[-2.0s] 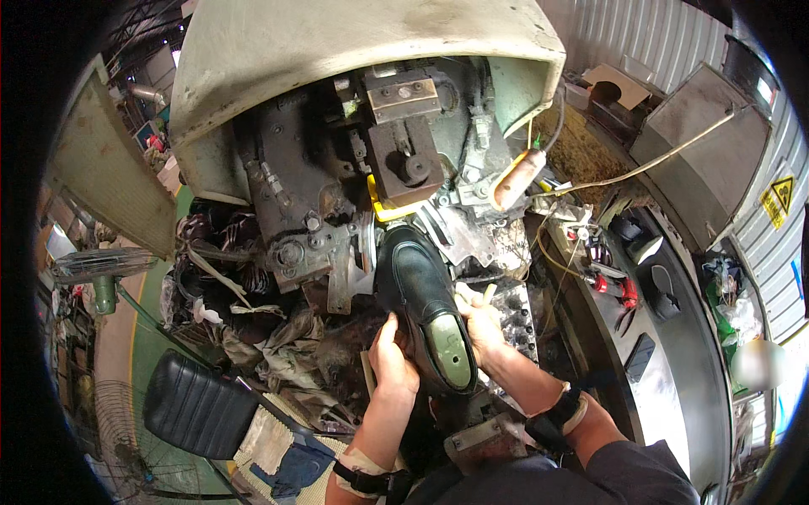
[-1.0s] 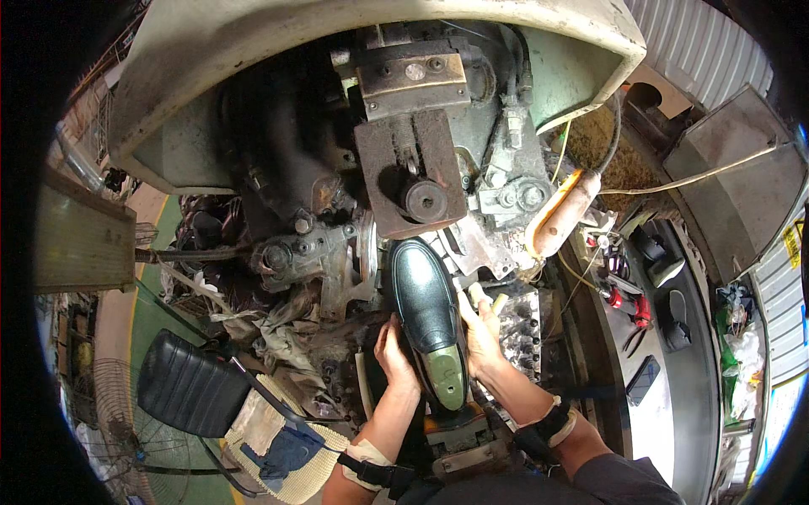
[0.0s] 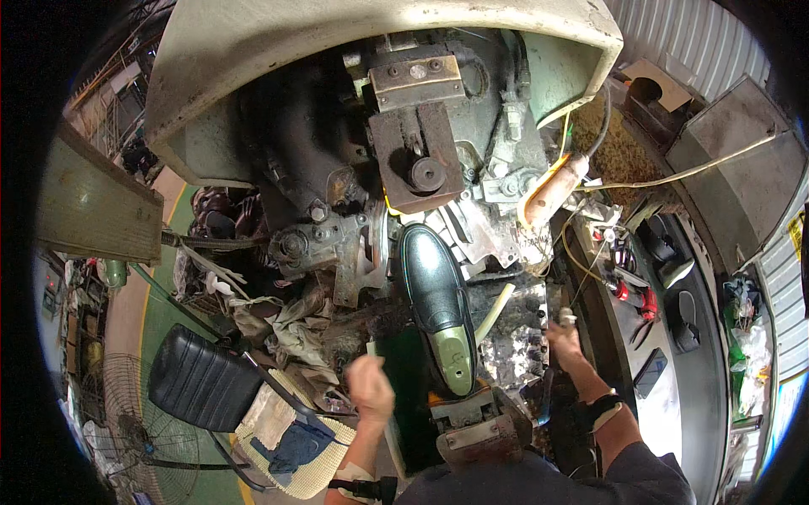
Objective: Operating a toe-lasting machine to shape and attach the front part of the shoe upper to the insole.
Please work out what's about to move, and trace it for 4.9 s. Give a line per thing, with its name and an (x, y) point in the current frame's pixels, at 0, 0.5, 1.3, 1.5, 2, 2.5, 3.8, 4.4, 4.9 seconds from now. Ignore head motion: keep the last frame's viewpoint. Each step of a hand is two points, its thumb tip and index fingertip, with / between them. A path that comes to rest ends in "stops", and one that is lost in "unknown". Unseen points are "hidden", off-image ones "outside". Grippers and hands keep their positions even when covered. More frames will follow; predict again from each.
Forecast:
black leather shoe on a green last: (437, 307) (437, 307) (437, 307) (437, 307) (437, 307) (437, 307) (441, 309) (548, 440) (670, 427)
black leather shoe on a green last: hidden hidden (482, 483) (632, 479) (650, 443) outside stops
left hand: (376, 372)/(372, 361) (439, 399)/(435, 385) (361, 355)/(386, 341) (517, 344)/(530, 333) (637, 403)/(624, 393) (611, 435)/(612, 422) (400, 435)/(401, 420) (524, 382)/(525, 349) (659, 358)/(655, 361)
right hand: (549, 334)/(562, 317) (592, 324)/(598, 315) (474, 486)/(513, 430) (554, 488)/(618, 431) (664, 458)/(657, 449) (687, 480)/(686, 477) (432, 365)/(467, 318) (538, 486)/(583, 438) (646, 467)/(669, 441)

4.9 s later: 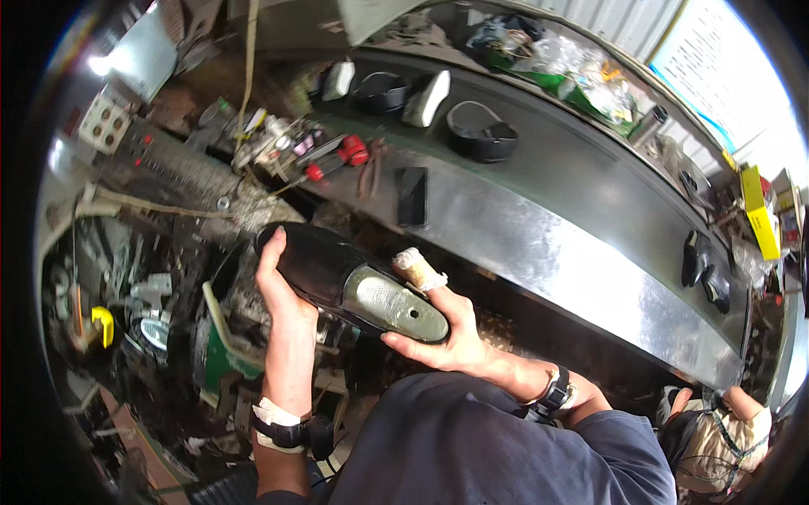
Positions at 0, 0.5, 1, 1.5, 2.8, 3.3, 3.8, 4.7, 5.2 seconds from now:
black leather shoe on a green last: (348, 282) (594, 214) (663, 239) stops
black leather shoe upper: (480, 131) (480, 131) (487, 134) (509, 179) (557, 257) (506, 230) (512, 265) (311, 312) (183, 360)
green shoe last with white insole: (427, 98) (427, 98) (427, 98) (439, 101) (525, 239) (518, 266) (523, 302) (350, 365) (207, 400)
left hand: (279, 232)/(299, 229) (438, 227)/(433, 221) (492, 169)/(501, 141) (432, 129)/(418, 101) (512, 192)/(525, 217) (502, 181)/(494, 187) (519, 230)/(498, 218) (256, 271)/(247, 269) (164, 395)/(170, 378)
right hand: (393, 339)/(405, 281) (630, 212)/(617, 218) (570, 235)/(582, 228) (534, 217)/(550, 231) (570, 295)/(579, 282) (500, 281)/(531, 264) (508, 322)/(537, 293) (321, 302)/(329, 291) (181, 350)/(185, 349)

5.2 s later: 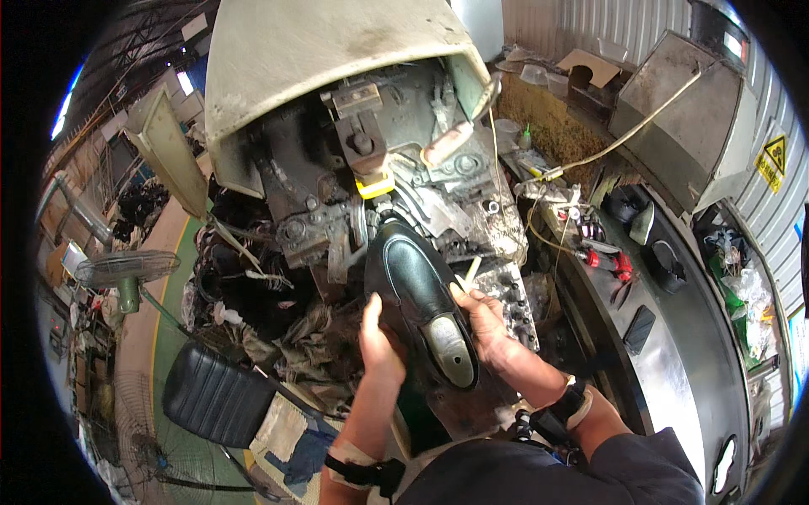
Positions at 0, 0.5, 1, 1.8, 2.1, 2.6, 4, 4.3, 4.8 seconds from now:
black leather shoe upper: (415, 288) (405, 260) (404, 258) (405, 259) (410, 256) (410, 256) (410, 256) hidden hidden
green shoe last with white insole: (446, 347) (424, 305) (424, 305) (423, 304) (428, 301) (428, 301) (428, 301) hidden hidden
left hand: (376, 295)/(395, 289) (384, 277)/(400, 271) (386, 283)/(401, 274) (384, 277)/(401, 272) (339, 348)/(332, 349) (379, 413)/(383, 411) (396, 271)/(411, 271) (408, 298)/(380, 275) (502, 283)/(447, 248)
right hand: (454, 287)/(451, 288) (441, 270)/(438, 265) (439, 268)/(436, 262) (440, 261)/(445, 256) (511, 290)/(529, 280) (511, 313)/(526, 299) (432, 298)/(435, 287) (574, 367)/(585, 340) outside

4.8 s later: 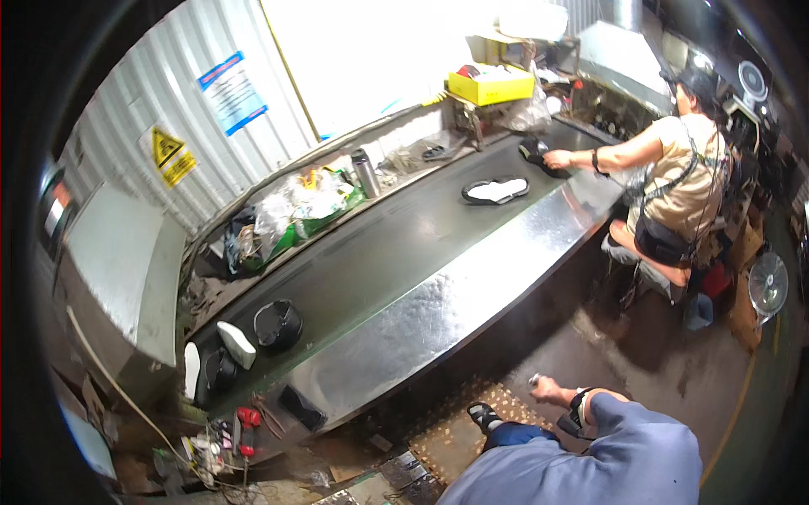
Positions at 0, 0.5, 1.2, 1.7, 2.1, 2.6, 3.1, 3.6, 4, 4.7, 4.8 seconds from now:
black leather shoe upper: hidden hidden hidden hidden hidden hidden hidden hidden (340, 322) (385, 272) (401, 229)
green shoe last with white insole: hidden hidden hidden hidden hidden hidden hidden hidden (341, 332) (377, 280) (395, 237)
right hand: (533, 393)/(530, 383) (475, 343)/(473, 335) (503, 316)/(492, 296) (505, 316)/(491, 296) (506, 312)/(497, 297) (507, 311)/(501, 298) (509, 310)/(498, 297) (451, 308)/(452, 285) (360, 272)/(355, 282) (393, 226)/(397, 228) (405, 195)/(409, 180)

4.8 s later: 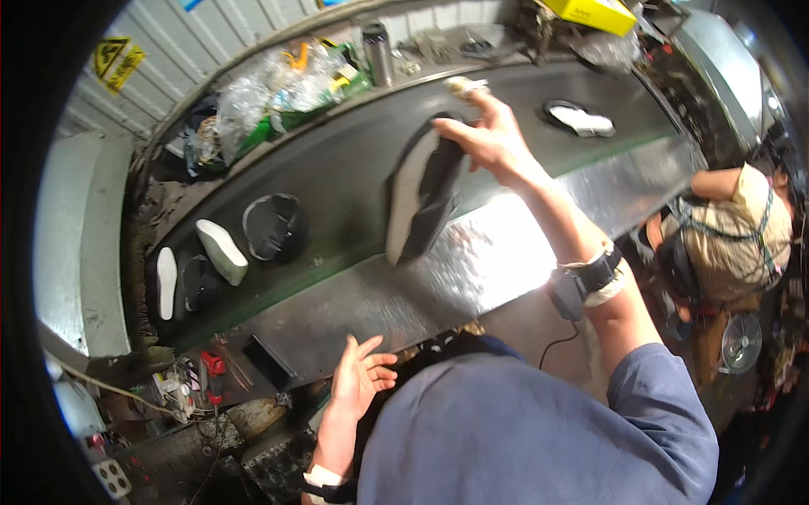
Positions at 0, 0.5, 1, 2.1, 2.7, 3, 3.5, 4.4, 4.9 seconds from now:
black leather shoe upper: (423, 189) (504, 136) (528, 137) stops
green shoe last with white insole: (410, 192) (502, 135) (529, 132) stops
black leather shoe upper: (274, 227) (274, 227) (381, 254) (443, 283) (411, 314) (372, 296) (388, 311) (303, 461) outside
green shoe last with white insole: (222, 251) (222, 251) hidden (321, 285) (400, 329) (415, 335) (433, 347) (384, 457) outside
left hand: (349, 336)/(381, 340) (316, 352)/(307, 336) (334, 236)/(330, 221) (318, 316)/(317, 293) (358, 268)/(376, 265) (346, 256)/(345, 260) (362, 272)/(361, 274) (298, 378)/(295, 380) outside
right hand: (440, 126)/(450, 97) (515, 174)/(529, 155) (411, 246)/(423, 239) (471, 276)/(461, 270) (481, 315)/(482, 287) (439, 367)/(429, 361) (442, 364)/(448, 326) (358, 379)/(358, 375) outside

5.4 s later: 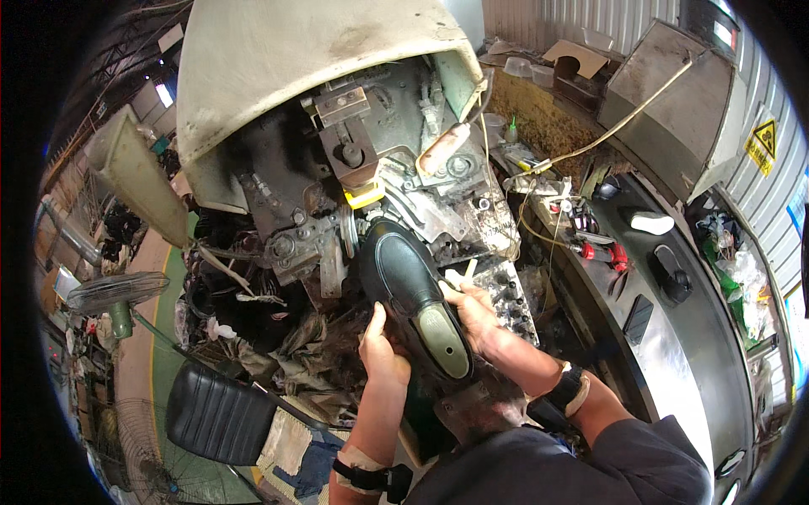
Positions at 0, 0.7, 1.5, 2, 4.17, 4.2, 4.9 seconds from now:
green shoe last with white insole: (441, 338) (430, 322) (431, 324) (428, 324) (424, 318) stops
left hand: (374, 305)/(392, 300) (379, 298)/(391, 288) (375, 294)/(393, 283) (374, 291)/(392, 283) (382, 426)/(379, 423) (389, 424)/(387, 422) (350, 371)/(344, 367)
right hand: (441, 284)/(441, 274) (431, 270)/(443, 263) (431, 270)/(443, 260) (432, 275)/(447, 262) (562, 311)/(571, 303) (562, 313)/(568, 307) (567, 280)/(568, 279)

